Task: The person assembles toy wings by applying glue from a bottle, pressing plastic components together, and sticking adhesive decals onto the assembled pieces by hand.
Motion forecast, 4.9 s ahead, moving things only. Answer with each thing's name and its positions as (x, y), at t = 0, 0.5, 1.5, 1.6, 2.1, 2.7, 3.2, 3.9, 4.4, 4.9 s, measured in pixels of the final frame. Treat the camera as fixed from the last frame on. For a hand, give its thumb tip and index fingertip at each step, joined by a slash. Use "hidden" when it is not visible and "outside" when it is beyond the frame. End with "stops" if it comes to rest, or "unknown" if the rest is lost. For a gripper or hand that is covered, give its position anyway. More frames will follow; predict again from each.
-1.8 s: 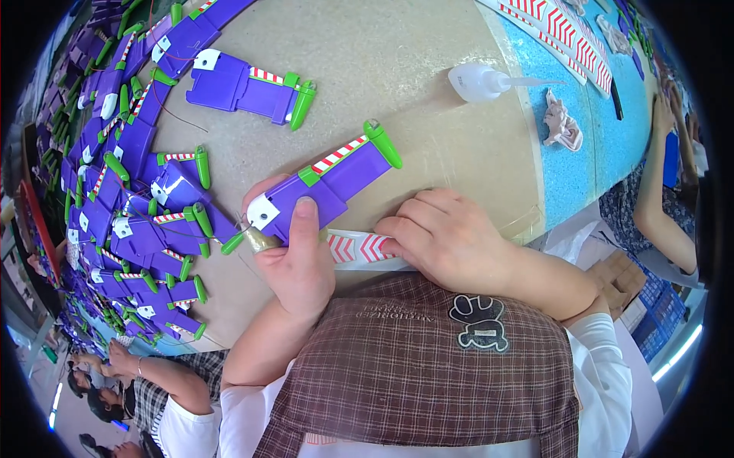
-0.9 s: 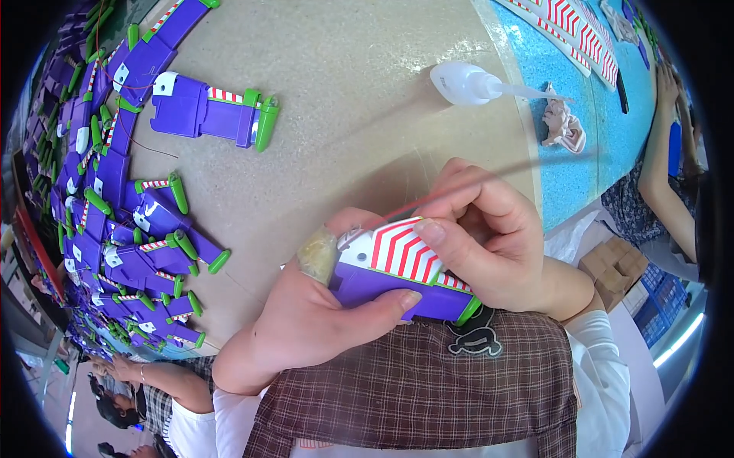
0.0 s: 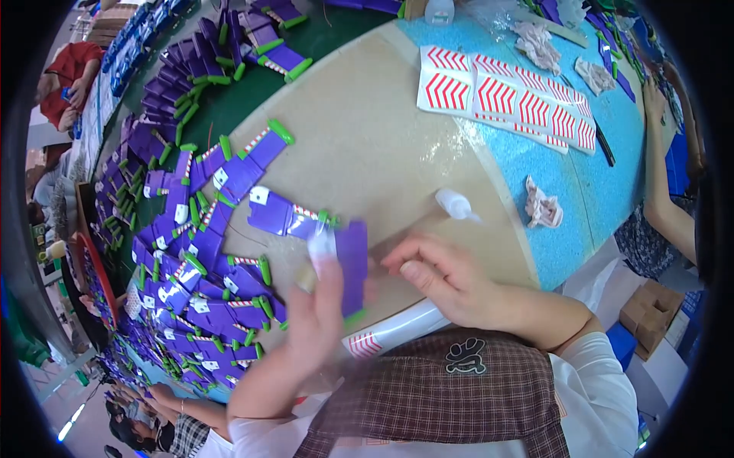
purple toy wing: (342, 269) (353, 1) hidden hidden hidden hidden hidden hidden hidden hidden
purple toy wing: hidden hidden (387, 267) (397, 295) (395, 294) (398, 296) (402, 306) (396, 285) (403, 306) (330, 313)
translucent glue bottle: (454, 204) (454, 204) (454, 204) (454, 204) (455, 221) (496, 306) (502, 323) (512, 307) (413, 221) (413, 221)
red and white chevron decal: (380, 108) outside hidden hidden hidden hidden hidden hidden hidden hidden
left hand: (338, 251)/(347, 234) (276, 1)/outside (397, 332)/(379, 309) (384, 315)/(358, 288) (362, 299)/(359, 278) (369, 306)/(364, 286) (373, 317)/(370, 295) (374, 318)/(378, 315) (379, 300)/(383, 285) (309, 319)/(292, 298)
right hand: (402, 273)/(395, 265) (391, 290)/(391, 284) (399, 276)/(384, 236) (414, 312)/(400, 265) (453, 249)/(442, 198) (477, 348)/(497, 288) (481, 370)/(497, 309) (489, 341)/(506, 285) (452, 331)/(460, 273) (398, 344)/(389, 313)

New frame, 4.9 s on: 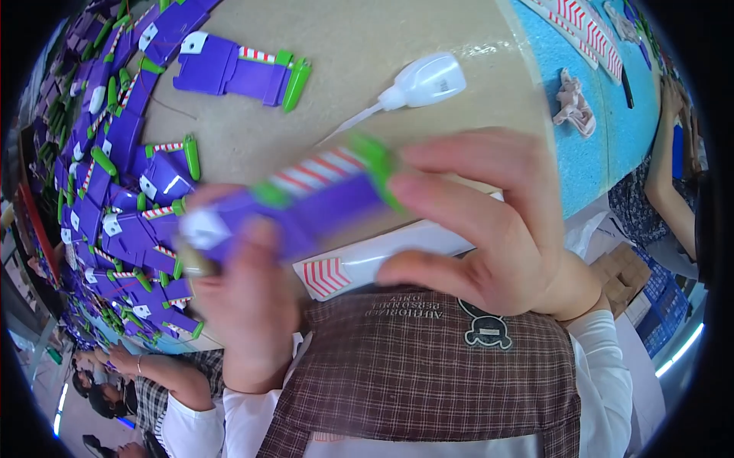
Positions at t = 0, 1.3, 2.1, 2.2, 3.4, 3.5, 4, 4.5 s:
purple toy wing: (292, 212) (410, 295) (347, 233) (331, 202) hidden hidden hidden hidden
purple toy wing: hidden hidden hidden hidden (329, 247) (325, 241) (414, 252) (399, 203)
translucent glue bottle: (424, 82) (424, 82) (424, 82) (424, 82) (424, 82) (424, 82) (462, 131) (575, 215)
red and white chevron decal: (325, 276) (418, 263) hidden hidden hidden hidden hidden hidden
left hand: (256, 222)/(230, 188) (427, 302)/(417, 253) (375, 295)/(354, 175) (351, 238)/(346, 154) (315, 270)/(275, 239) (292, 268)/(261, 236) (373, 258)/(372, 227) (347, 219)/(341, 184)
right hand: (402, 267)/(400, 207) (444, 258)/(445, 239) (444, 160)/(429, 142) (445, 168)/(431, 153) (410, 276)/(414, 235) (430, 216)/(424, 160) (459, 155)/(451, 104) (540, 286)/(570, 191)

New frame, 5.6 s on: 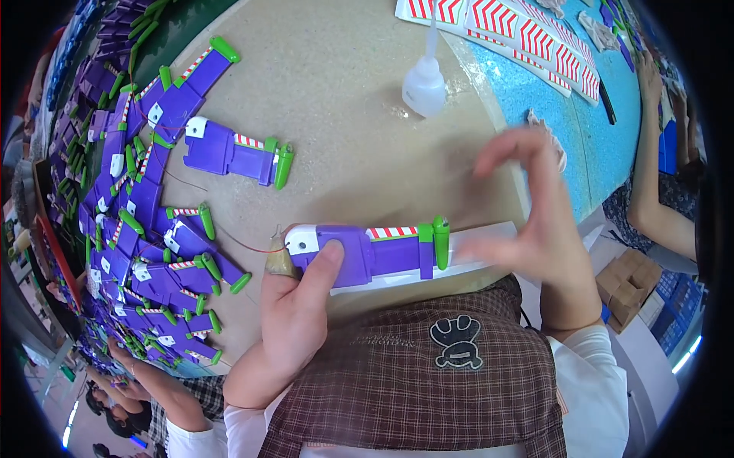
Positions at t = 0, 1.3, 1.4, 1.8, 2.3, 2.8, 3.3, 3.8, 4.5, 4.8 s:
purple toy wing: (367, 252) (294, 316) (299, 312) (302, 314) (304, 290) (206, 289) (346, 283) (337, 272) (332, 248) (333, 250)
crumpled tissue: (548, 135) (409, 220) (373, 193) (299, 190) (524, 173) stops
strip of chevron decals on white backing: (453, 254) (453, 254) (453, 254) (453, 254) (453, 254) (377, 281) (375, 303) (378, 292) (361, 285) (363, 318)
red and white chevron decal: hidden hidden hidden hidden hidden hidden hidden (408, 287) (405, 281) (402, 326)
left hand: (329, 248)/(335, 229) (329, 323)/(317, 300) (328, 321)/(318, 296) (327, 323)/(314, 295) (279, 289)/(260, 254) (166, 319)/(170, 281) (300, 278)/(292, 245) (304, 277)/(283, 244) (306, 255)/(288, 230) (317, 256)/(300, 233)
right hand: (460, 223)/(482, 153) (436, 237)/(406, 219) (409, 219)/(376, 199) (346, 232)/(329, 213) (515, 210)/(506, 176) (447, 284)/(437, 253) (426, 289)/(421, 252) (419, 289)/(416, 262) (419, 282)/(413, 264) (438, 306)/(436, 300)

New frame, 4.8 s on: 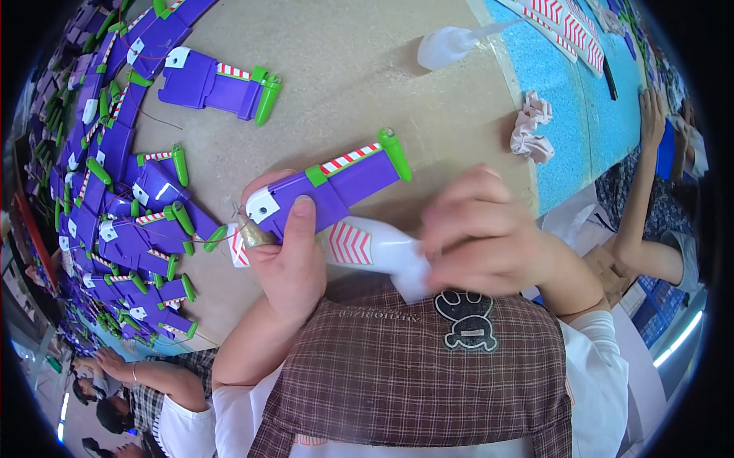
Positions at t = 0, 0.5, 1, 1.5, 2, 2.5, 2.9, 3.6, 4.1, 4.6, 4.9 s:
purple toy wing: (327, 189) (390, 277) (388, 273) (296, 218) hidden hidden hidden hidden hidden hidden hidden
purple toy wing: hidden hidden hidden hidden outside outside (327, 287) (355, 145) (363, 140) (370, 118) (368, 138)
translucent glue bottle: (446, 47) (446, 47) (446, 47) (446, 47) (446, 47) (446, 47) (446, 47) (567, 215) (570, 226) (514, 75) (401, 13)
red and white chevron decal: (411, 278) (397, 236) (383, 218) (328, 221) hidden hidden hidden hidden hidden hidden hidden
left hand: (306, 200)/(287, 174) (405, 290)/(389, 223) (359, 246)/(353, 199) (332, 223)/(275, 149) outside (223, 29)/outside (262, 242)/(251, 228) (312, 189)/(302, 158) (328, 197)/(305, 170) (331, 187)/(313, 157) (316, 154)/(325, 145)
right hand: (446, 259)/(445, 251) (420, 213)/(432, 199) (470, 224)/(464, 138) (360, 219)/(362, 210) (348, 177)/(341, 170) (363, 208)/(371, 166) (409, 209)/(420, 168) (513, 259)/(549, 179) (514, 271)/(545, 189) (487, 116)/(504, 61) (460, 163)/(483, 88)

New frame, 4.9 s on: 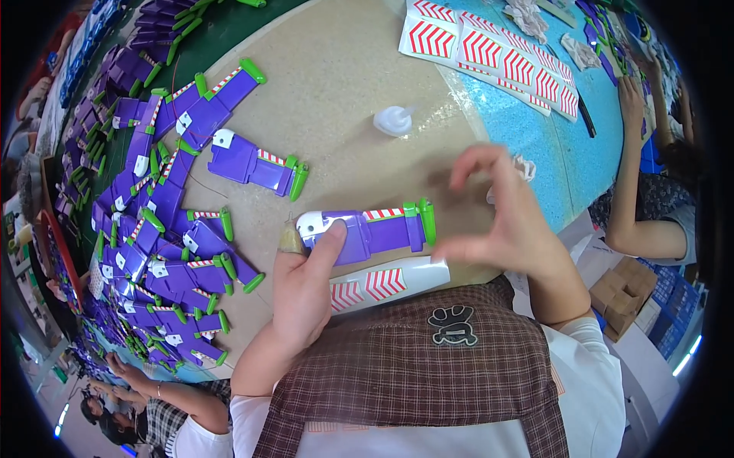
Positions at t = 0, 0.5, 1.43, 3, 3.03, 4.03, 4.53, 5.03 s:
purple toy wing: (367, 231) (354, 265) (400, 313) (387, 310) (392, 312) outside stops
purple toy wing: hidden hidden hidden hidden hidden hidden (270, 55) (348, 215)
red and white chevron decal: (385, 283) (391, 282) (408, 278) (400, 271) (399, 269) outside hidden hidden
left hand: (335, 226)/(342, 217) (347, 260)/(328, 235) (407, 319)/(394, 271) (396, 300)/(383, 258) (389, 295)/(378, 256) outside (265, 27)/(257, 29) (323, 214)/(305, 183)
right hand: (443, 226)/(458, 167) (389, 285)/(386, 232) (429, 262)/(432, 251) (432, 282)/(422, 222) (437, 280)/(429, 205) (352, 241)/(346, 234) (355, 256)/(355, 250) (369, 256)/(372, 211)

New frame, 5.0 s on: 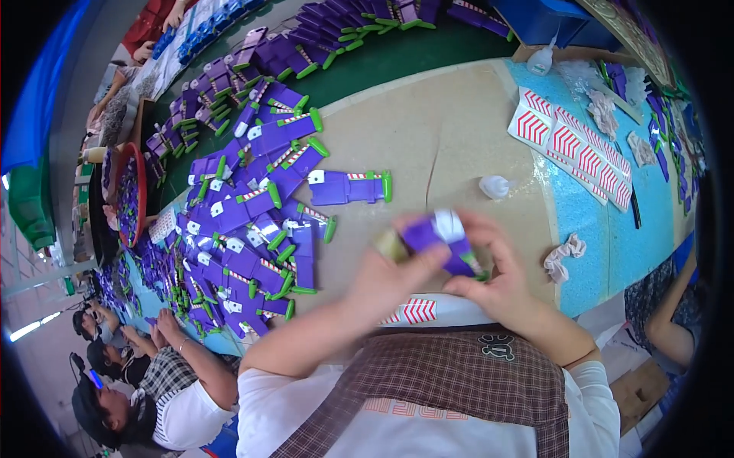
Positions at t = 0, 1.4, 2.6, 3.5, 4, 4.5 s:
purple toy wing: (445, 243) (445, 253) (443, 278) (429, 252) stops
translucent glue bottle: (494, 187) (543, 286) (518, 193) stops
strip of chevron decals on white backing: (436, 310) (436, 310) (436, 310) (445, 287) stops
left hand: (431, 236)/(420, 211) (430, 269)/(422, 246) (444, 282)/(435, 257) (412, 255)/(403, 236) stops
right hand: (449, 279)/(461, 245) (520, 325)/(542, 275) (456, 310)/(462, 266) (460, 292)/(458, 277) (459, 301)/(462, 286) (466, 305)/(464, 299)

